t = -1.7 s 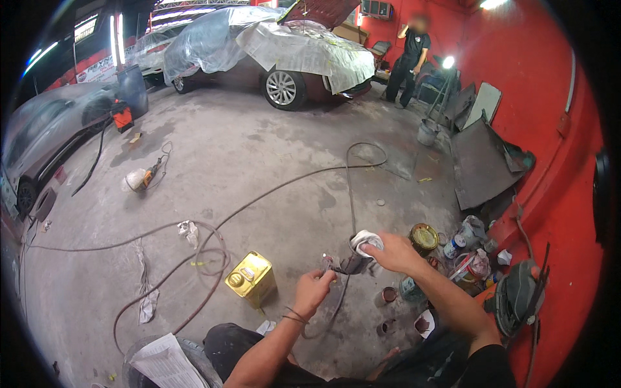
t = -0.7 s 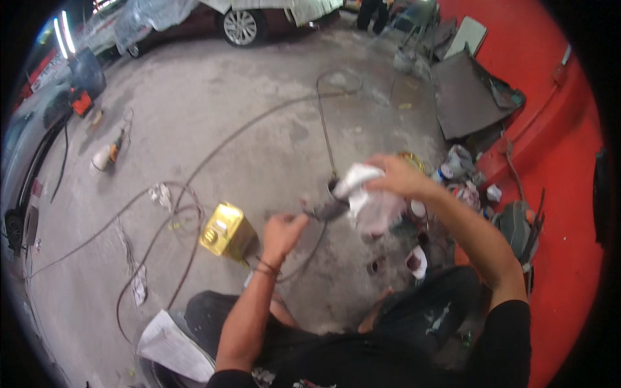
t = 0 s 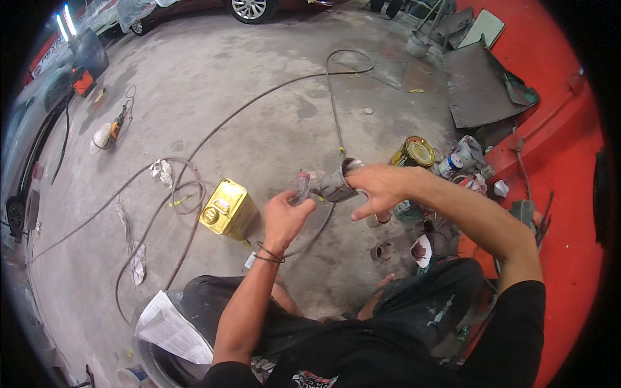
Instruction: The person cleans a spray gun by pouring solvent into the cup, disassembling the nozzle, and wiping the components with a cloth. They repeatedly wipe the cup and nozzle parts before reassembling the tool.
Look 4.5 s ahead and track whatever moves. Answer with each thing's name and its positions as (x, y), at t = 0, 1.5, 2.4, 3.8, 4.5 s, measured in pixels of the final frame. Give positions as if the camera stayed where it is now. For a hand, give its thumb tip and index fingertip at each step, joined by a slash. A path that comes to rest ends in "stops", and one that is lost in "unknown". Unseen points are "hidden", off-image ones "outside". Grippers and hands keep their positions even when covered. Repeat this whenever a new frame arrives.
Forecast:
metal spray gun with cup: (326, 188) (295, 148) (298, 131) (286, 127) (295, 144)
stained white cloth: (354, 166) (309, 110) (313, 105) (298, 115) (314, 154)
left hand: (307, 203)/(302, 202) (305, 163)/(308, 169) (300, 166)/(306, 166) (295, 166)/(306, 166) (300, 175)/(302, 177)
right hand: (356, 215)/(350, 190) (301, 121)/(320, 98) (311, 121)/(321, 104) (291, 123)/(303, 104) (317, 141)/(330, 134)

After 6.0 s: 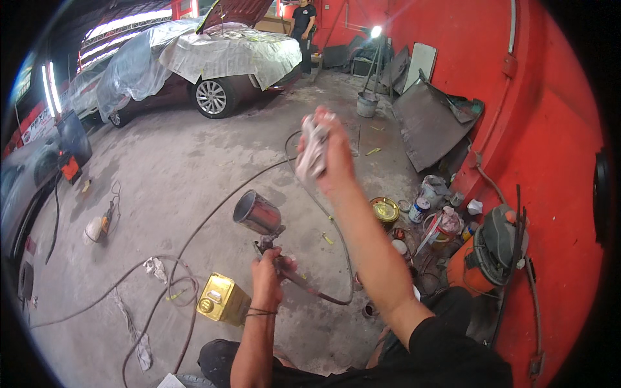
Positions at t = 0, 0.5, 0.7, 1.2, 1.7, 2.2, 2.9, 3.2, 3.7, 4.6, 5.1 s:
metal spray gun with cup: (263, 229) (258, 231) (277, 237) (272, 235) (302, 250) (291, 235) (263, 221) (266, 226) (282, 220) (291, 217) (299, 235)
stained white cloth: (313, 145) (272, 215) (287, 204) (289, 219) (325, 248) (301, 248) (262, 249) (282, 264) (294, 233) (310, 210) (322, 240)
left hand: (279, 251)/(283, 251) (283, 257)/(287, 257) (289, 264)/(294, 261) (281, 262)/(287, 261) (294, 273)/(299, 270) (294, 258)/(297, 262) (240, 243)/(268, 245) (251, 240)/(275, 250) (278, 242)/(296, 254) (289, 235)/(307, 250) (298, 253)/(305, 261)
right hand: (318, 121)/(320, 112) (268, 213)/(275, 204) (283, 198)/(282, 193) (287, 207)/(283, 203) (310, 212)/(297, 223) (318, 214)/(311, 215) (261, 251)/(264, 239) (279, 265)/(279, 255) (289, 241)/(289, 228) (303, 197)/(306, 191) (311, 202)/(300, 204)

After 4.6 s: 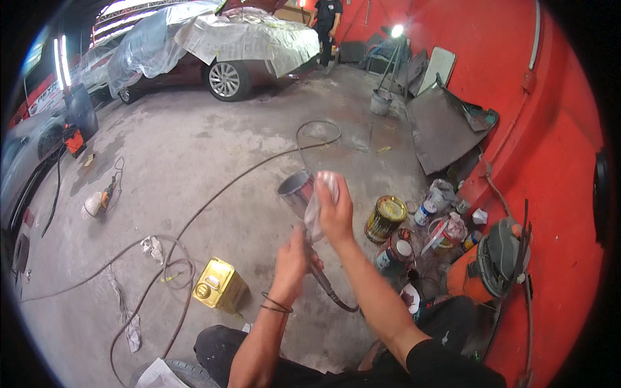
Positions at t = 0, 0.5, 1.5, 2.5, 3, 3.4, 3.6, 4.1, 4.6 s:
metal spray gun with cup: (301, 208) (306, 226) (326, 320) (319, 323) (316, 318) (320, 316) (311, 297) (316, 282) (307, 282)
stained white cloth: (321, 202) (330, 234) (355, 302) (329, 290) (329, 292) (330, 294) (339, 279) (340, 291) (334, 294)
left hand: (297, 226)/(314, 243) (303, 246)/(310, 254) (306, 312)/(310, 295) (330, 323)/(324, 311) (316, 324)/(319, 313) (312, 318)/(319, 310) (309, 307)/(313, 303) (313, 293)/(310, 293) (308, 294)/(311, 294)
right hand: (316, 188)/(318, 181) (322, 194)/(310, 195) (349, 285)/(338, 288) (325, 289)/(323, 297) (326, 297)/(324, 297) (328, 290)/(319, 299) (345, 276)/(333, 273) (344, 262)/(329, 264) (334, 265)/(319, 272)

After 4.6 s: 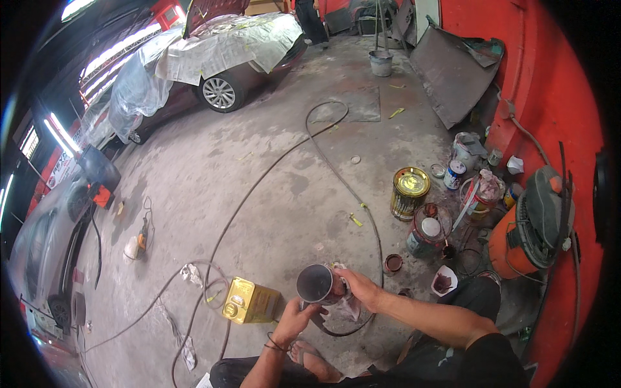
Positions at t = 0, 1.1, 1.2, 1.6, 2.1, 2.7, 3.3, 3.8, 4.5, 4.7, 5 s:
metal spray gun with cup: (317, 290) (301, 268) (300, 268) (305, 268) (306, 275) (342, 304) (315, 272) (314, 270) (310, 230) (283, 223) (265, 222)
stained white cloth: (346, 299) (316, 296) (317, 298) (308, 297) (330, 308) (360, 331) (319, 295) (337, 298) (341, 262) (335, 236) (251, 216)
left hand: (319, 303)/(324, 301) (291, 283)/(316, 283) (290, 284)/(314, 284) (294, 287)/(314, 286) (294, 289)/(315, 290) (330, 310)/(339, 306) (284, 279)/(314, 277) (292, 279)/(319, 280) (298, 252)/(307, 240) (280, 243)/(287, 231) (272, 246)/(274, 232)
right hand: (340, 268)/(329, 276) (325, 320)/(319, 302) (326, 320)/(320, 303) (314, 319)/(309, 303) (327, 306)/(325, 297) (344, 317)/(335, 304) (317, 307)/(319, 288) (337, 290)/(336, 289) (349, 232)/(344, 234) (344, 208)/(341, 213) (245, 213)/(250, 200)

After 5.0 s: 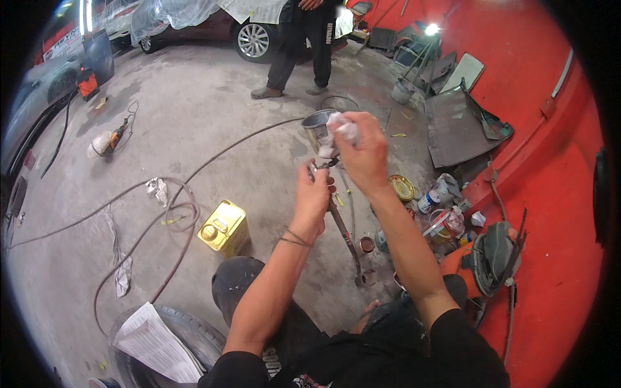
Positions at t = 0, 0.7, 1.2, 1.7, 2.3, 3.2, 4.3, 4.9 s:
metal spray gun with cup: (322, 148) (304, 145) (297, 134) (310, 144) (308, 143) (317, 189) stops
stained white cloth: (341, 131) (318, 117) (311, 132) (326, 126) (330, 126) (323, 156) (327, 209) (374, 128)
left hand: (325, 169)/(319, 161) (317, 171)/(317, 162) (309, 168)/(308, 162) (315, 178)/(316, 167) (322, 187)/(314, 163) (318, 210)/(318, 186) (305, 215)/(307, 187) (303, 213)/(304, 187)
right hand: (339, 126)/(348, 119) (313, 118)/(320, 104) (307, 152)/(312, 125) (316, 139)/(329, 112) (312, 139)/(338, 115) (320, 162)/(332, 155) (359, 177)/(344, 168) (383, 125)/(383, 123)

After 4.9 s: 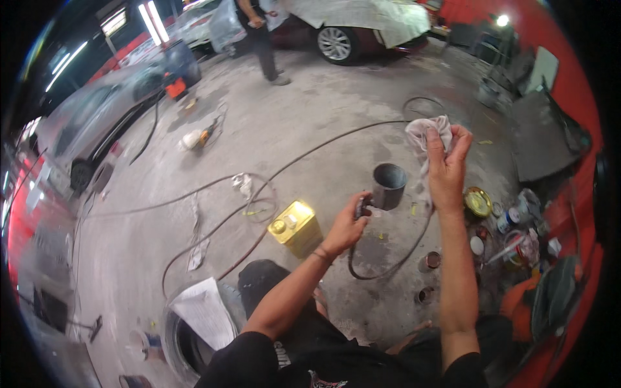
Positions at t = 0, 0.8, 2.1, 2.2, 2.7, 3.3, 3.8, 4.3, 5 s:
metal spray gun with cup: (382, 194) (407, 225) (365, 170) (357, 163) (361, 162) (386, 177) (390, 183) (390, 208) (402, 234)
stained white cloth: (428, 137) (428, 216) (447, 163) (415, 148) (376, 157) (413, 171) (420, 181) (415, 205) (436, 216)
left hand: (364, 219)/(369, 194) (382, 233)/(394, 218) (358, 197)/(355, 173) (357, 192)/(352, 169) (365, 201)/(360, 174) (373, 213)/(381, 184) (364, 209)/(364, 170) (376, 225)/(375, 186) (374, 238)/(383, 207)
right hand: (436, 133)/(439, 130) (430, 222)/(428, 214) (440, 168)/(444, 149) (412, 154)/(421, 136) (385, 136)/(381, 136) (410, 143)/(392, 131) (424, 164)/(407, 157) (411, 201)/(413, 187) (434, 202)/(426, 207)

